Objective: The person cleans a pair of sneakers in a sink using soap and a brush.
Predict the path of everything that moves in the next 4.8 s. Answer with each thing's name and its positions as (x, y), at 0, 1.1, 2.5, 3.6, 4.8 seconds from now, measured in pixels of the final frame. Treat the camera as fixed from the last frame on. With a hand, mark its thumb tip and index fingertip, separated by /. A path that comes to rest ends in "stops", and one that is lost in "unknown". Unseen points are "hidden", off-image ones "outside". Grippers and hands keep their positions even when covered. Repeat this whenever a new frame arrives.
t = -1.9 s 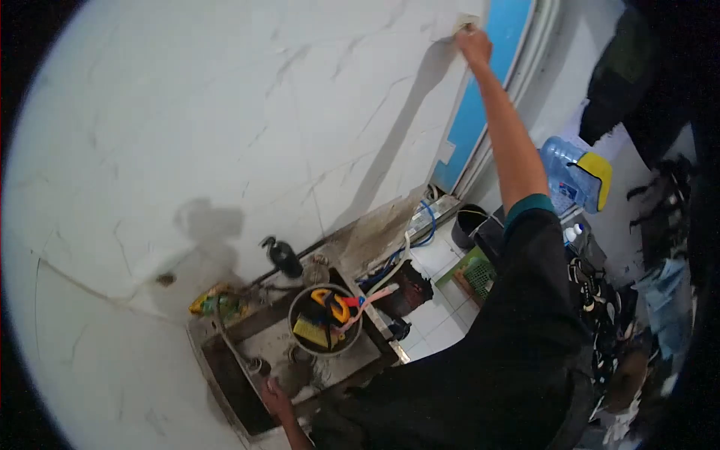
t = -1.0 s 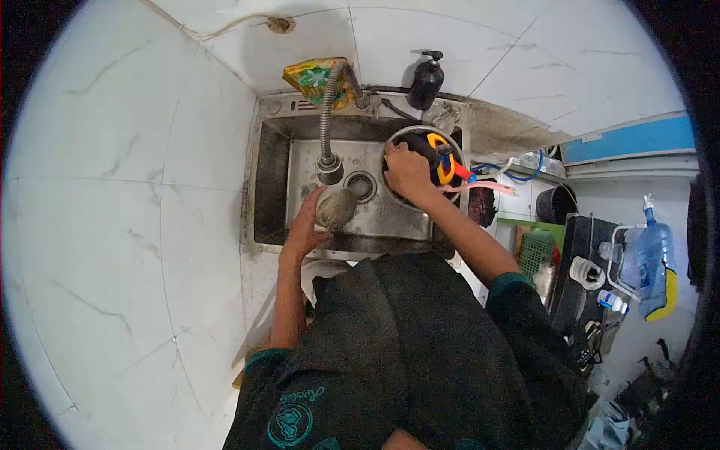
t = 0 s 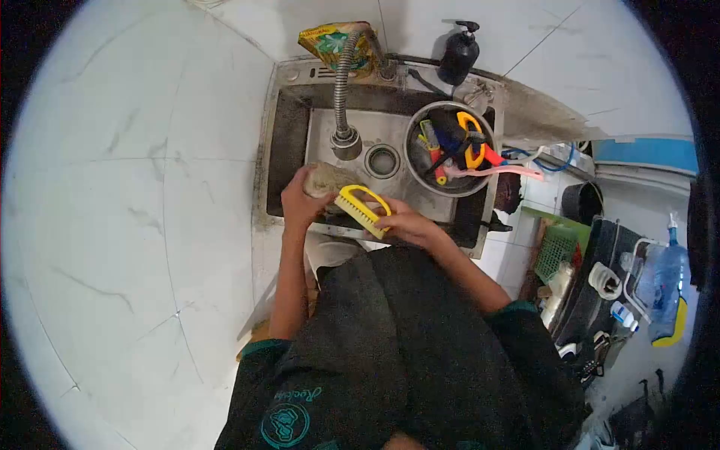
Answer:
beige sneaker: (330, 181) (354, 188) (335, 198) (343, 196) (344, 198)
yellow scrub brush: (363, 209) (324, 192) (342, 182) (360, 181) (354, 183)
left hand: (336, 194)/(314, 168) (332, 204)/(319, 183) (335, 219)/(322, 196) (343, 215)/(334, 188) (348, 214)/(332, 194)
right hand: (376, 221)/(366, 198) (330, 195)/(338, 176) (343, 192)/(357, 179) (356, 191)/(365, 180) (350, 198)/(361, 183)

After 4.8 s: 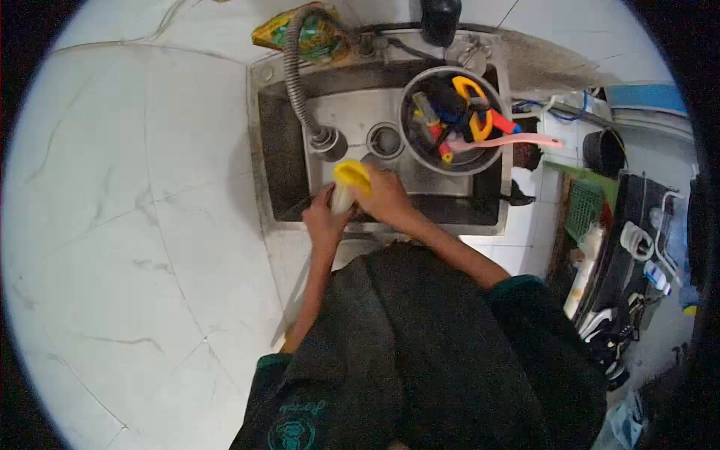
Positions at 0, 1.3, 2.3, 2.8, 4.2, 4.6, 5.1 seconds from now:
beige sneaker: (347, 193) (361, 188) (350, 189) (342, 192) (344, 179) (344, 176) (343, 188)
yellow scrub brush: (353, 177) (377, 155) (360, 182) (353, 178) (357, 196) (347, 198) (360, 168)
left hand: (353, 210)/(333, 192) (348, 210)/(337, 181) (372, 203)/(328, 164) (361, 209)/(321, 167) (355, 209)/(324, 164) (350, 212)/(322, 171) (354, 211)/(325, 174)
right hand: (350, 196)/(360, 176) (371, 167)/(381, 154) (359, 195)/(365, 170) (354, 197)/(359, 173) (351, 189)/(357, 170) (346, 194)/(347, 170) (357, 169)/(361, 153)

